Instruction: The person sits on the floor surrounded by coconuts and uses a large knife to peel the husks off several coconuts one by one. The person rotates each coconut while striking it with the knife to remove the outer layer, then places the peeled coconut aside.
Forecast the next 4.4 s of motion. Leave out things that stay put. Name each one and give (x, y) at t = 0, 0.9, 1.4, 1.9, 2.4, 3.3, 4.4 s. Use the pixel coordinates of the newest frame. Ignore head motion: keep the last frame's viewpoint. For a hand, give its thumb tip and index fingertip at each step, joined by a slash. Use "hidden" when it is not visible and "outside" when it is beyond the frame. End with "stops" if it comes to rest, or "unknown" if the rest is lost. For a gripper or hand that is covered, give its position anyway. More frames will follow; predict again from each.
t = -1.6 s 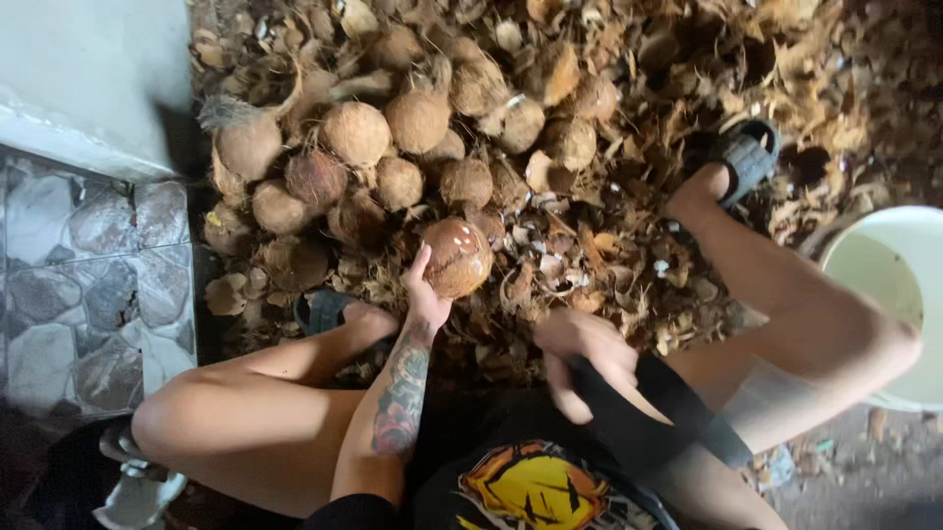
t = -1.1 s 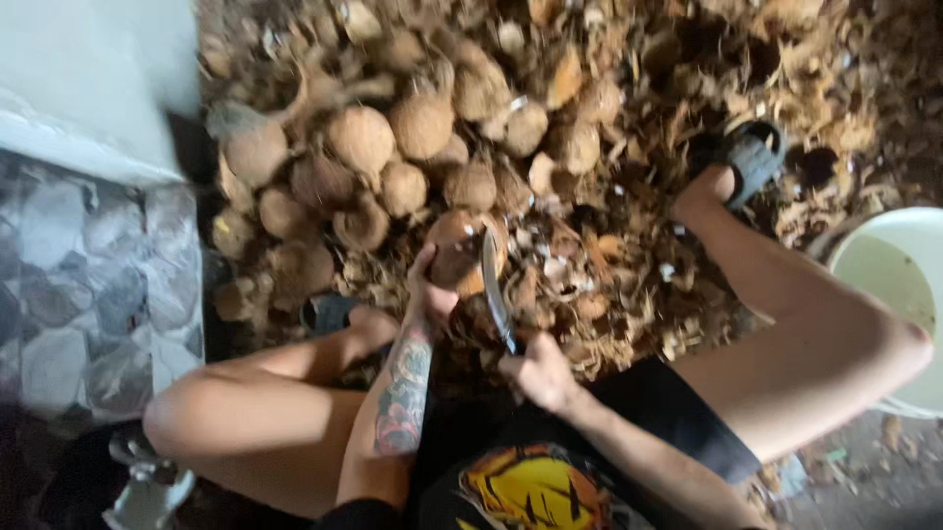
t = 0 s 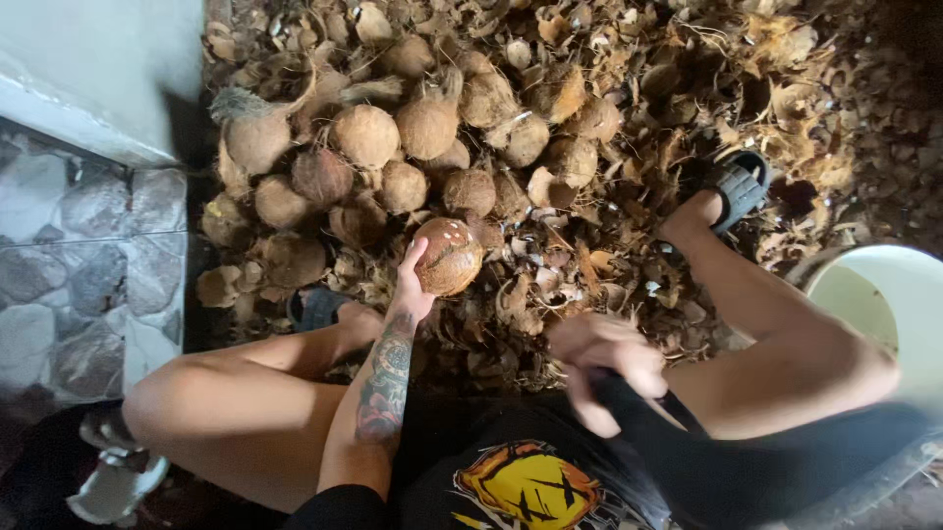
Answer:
smooth brown coconut with white spots: (446, 256) (453, 259) (453, 274) (451, 277) (444, 267) (458, 267) (440, 244)
large curved knife with black handle: (722, 464) (521, 311) (812, 436) (582, 293) (535, 317) (572, 294) (551, 293)
left hand: (425, 240)/(427, 234) (438, 246)/(438, 247) (418, 246)/(446, 250) (419, 252)/(441, 254) (414, 251)/(443, 247) (414, 248)/(444, 243) (387, 236)/(419, 229)
right hand: (547, 375)/(557, 367) (524, 365)/(533, 371) (597, 404)/(607, 403) (546, 358)/(545, 369) (528, 365)/(533, 388) (543, 344)/(540, 366) (538, 350)/(543, 380)

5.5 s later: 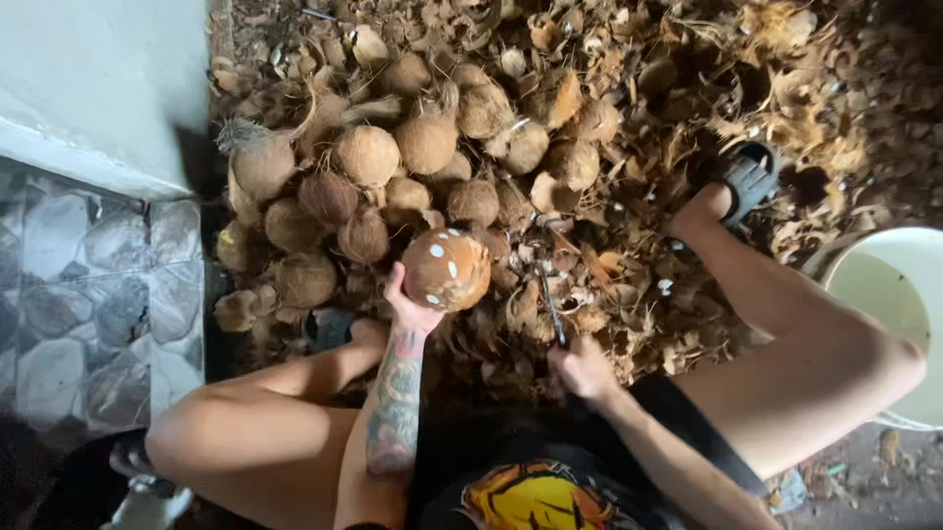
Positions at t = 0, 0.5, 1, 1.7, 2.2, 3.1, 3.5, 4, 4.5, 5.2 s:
smooth brown coconut with white spots: (446, 269) (457, 283) (452, 278) (461, 287) (449, 267) (447, 279) (454, 277) (447, 263) (439, 263) (437, 263)
large curved knife with black handle: (553, 309) (535, 329) (522, 338) (530, 345) (492, 313) (502, 302) (598, 322) (552, 300) (556, 306) (517, 327)
left hand: (400, 256)/(428, 250) (419, 259)/(439, 260) (414, 261)/(443, 256) (425, 255)/(451, 256) (406, 248)/(438, 249) (434, 264)/(445, 259) (420, 251)/(443, 251) (410, 250)/(436, 244) (397, 259)/(426, 246) (393, 261)/(424, 247)
right hand: (549, 360)/(551, 381) (534, 365)/(537, 381) (518, 376)/(534, 390) (526, 382)/(535, 399) (492, 392)/(501, 407) (530, 371)/(531, 366) (537, 379)/(539, 382) (531, 369)/(535, 368) (535, 364)/(533, 366) (501, 365)/(510, 387)

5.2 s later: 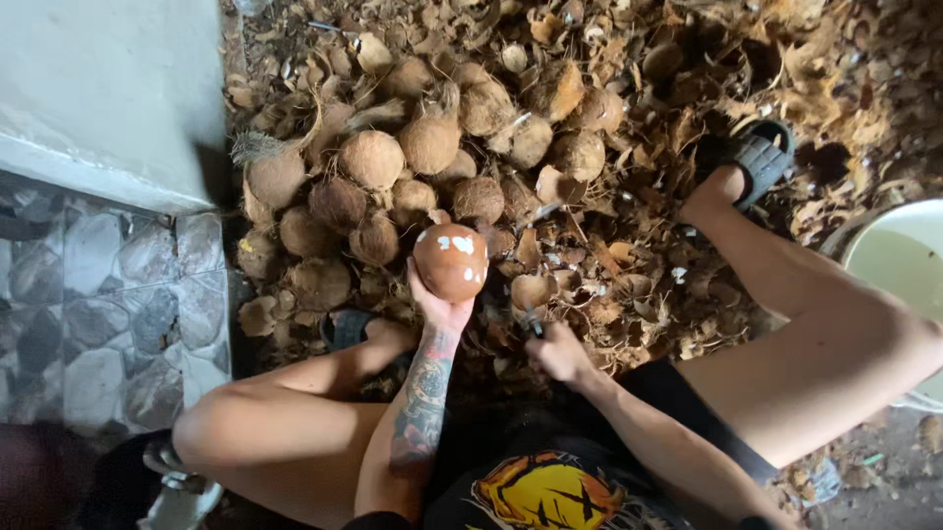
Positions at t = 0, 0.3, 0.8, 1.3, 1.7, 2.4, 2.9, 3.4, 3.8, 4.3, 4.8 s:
smooth brown coconut with white spots: (451, 262) (454, 259) (475, 290) (447, 287) (465, 293) (459, 279) (467, 293) (464, 292) (475, 301) (456, 260) (89, 500)
large curved knife with black handle: (532, 321) (512, 311) (580, 306) (538, 314) (510, 314) (516, 296) (518, 300) (539, 249) (555, 246) hidden hidden
left hand: (407, 262)/(438, 247) (416, 262)/(432, 247) (437, 256)/(467, 261) (394, 267)/(424, 268) (436, 268)/(464, 266) (416, 261)/(464, 243) (428, 271)/(455, 263) (423, 270)/(451, 266) (441, 276)/(466, 271) (415, 229)/(424, 213) outside/(24, 472)
right hand: (518, 359)/(528, 380) (532, 370)/(536, 363) (560, 356)/(561, 359) (539, 367)/(558, 380) (540, 368)/(551, 362) (540, 367)/(547, 354) (549, 366)/(548, 349) (547, 316)/(558, 299) (580, 314)/(572, 286) (451, 293)/(461, 239) (146, 504)/(175, 443)

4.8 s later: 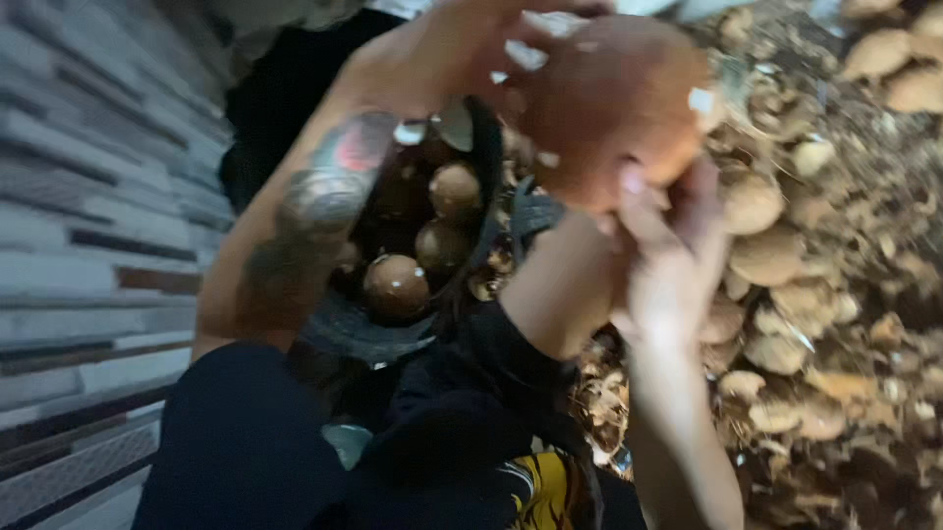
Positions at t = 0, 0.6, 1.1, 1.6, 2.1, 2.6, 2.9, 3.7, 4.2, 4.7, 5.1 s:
smooth brown coconut with white spots: (616, 112) (455, 136) stops
large curved knife with black handle: hidden hidden (666, 415) (666, 415) (680, 406) (698, 407) (899, 503) outside (784, 468) (715, 433) (723, 426)
small fibrous coconut: (651, 311) (651, 311) (651, 311) (651, 311) (657, 307) (714, 297) (678, 296) (638, 307) (653, 305) (639, 317) (642, 348)
left hand: (560, 47)/(604, 22) (389, 56)/(433, 105) (380, 41)/(417, 92) (827, 136)/(846, 149) (669, 357)/(681, 297) (773, 270)/(752, 284) (711, 262)/(704, 284) (667, 281)/(621, 282) (692, 276)/(651, 272) (679, 290)/(643, 295) (682, 331)/(673, 347)
right hand: (629, 176)/(650, 170) (466, 169)/(500, 137) (510, 162)/(529, 121) outside (640, 451)/(645, 442) (648, 421)/(647, 424) (766, 471)/(775, 470) (691, 461)/(695, 472) (655, 451)/(652, 456) (617, 428)/(602, 438) (642, 421)/(663, 436)

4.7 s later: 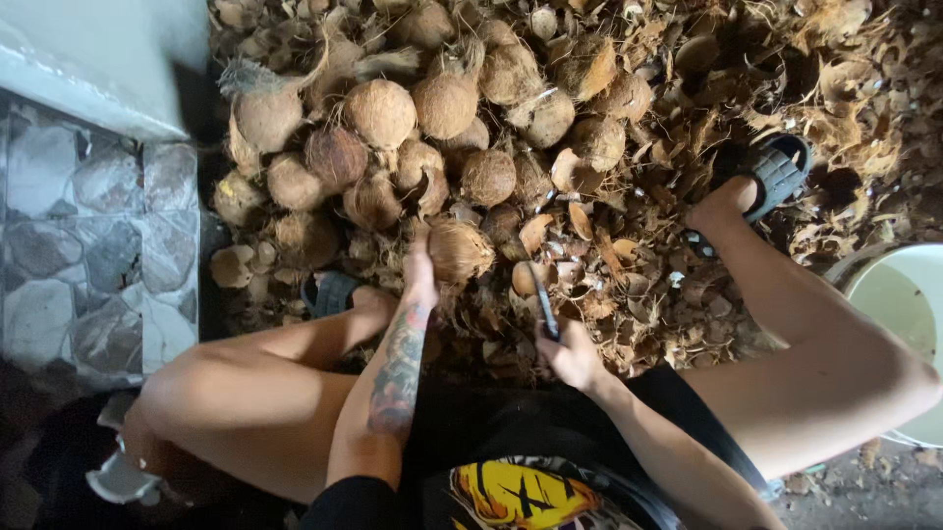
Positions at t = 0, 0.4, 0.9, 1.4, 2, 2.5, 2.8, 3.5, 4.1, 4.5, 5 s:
large curved knife with black handle: (542, 299) (564, 253) (572, 246) stops
small fibrous coconut: (458, 252) (480, 271) (486, 291) (488, 290) (487, 284) (514, 255) (468, 254) (496, 277) (469, 249) (485, 249) (506, 253)
left hand: (431, 224)/(438, 242) (469, 241)/(486, 250) (492, 244)/(506, 270) (485, 250)/(503, 259) (495, 295)/(519, 245) (509, 248)/(528, 256) (443, 260)/(471, 236) (494, 226)/(524, 242) (454, 241)/(475, 234) (473, 229)/(485, 236) (485, 232)/(505, 228)
right hand: (534, 344)/(537, 363) (554, 292)/(576, 276) (499, 288)/(494, 271) (477, 275)/(479, 276) (599, 170)/(553, 195) (729, 145)/(681, 168) (662, 229)/(707, 184) (516, 236)/(508, 255) (873, 205)/(802, 195) (597, 208)/(592, 188) (584, 190)/(588, 200)

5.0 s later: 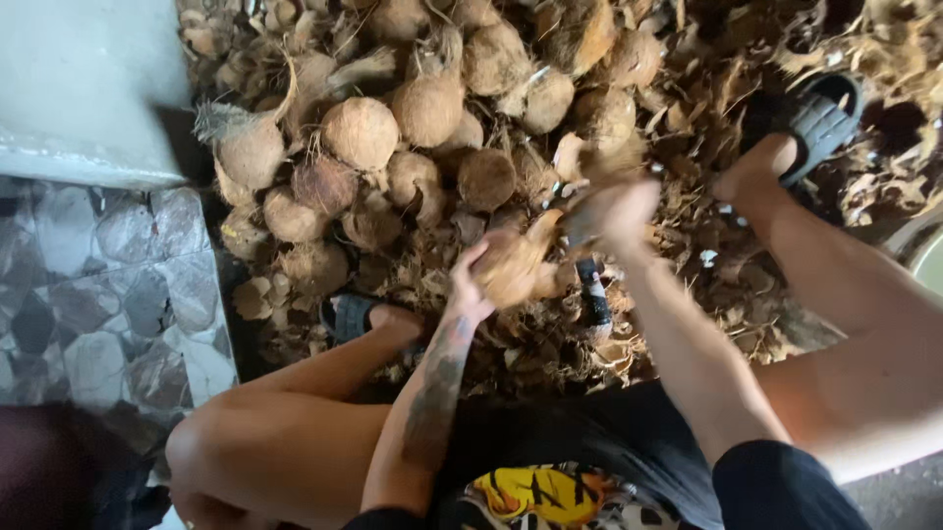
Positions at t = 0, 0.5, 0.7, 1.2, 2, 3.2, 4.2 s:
large curved knife with black handle: (586, 268) (586, 268) (578, 252) (532, 316) (651, 479) (508, 363) (632, 408)
small fibrous coconut: (510, 269) (461, 245) (455, 251) (454, 253) (474, 269) (472, 260) (467, 269)
left hand: (486, 246)/(508, 236) (429, 219)/(465, 212) (417, 224)/(448, 214) (425, 233)/(447, 221) (448, 246)/(447, 258) (461, 236)/(454, 253) (444, 246)/(469, 250)
right hand: (589, 184)/(596, 193) (614, 203)/(635, 204) (559, 293)/(584, 278) (584, 296)/(589, 307) (543, 403)/(546, 406) (540, 387)/(557, 395) (572, 448)/(578, 453)

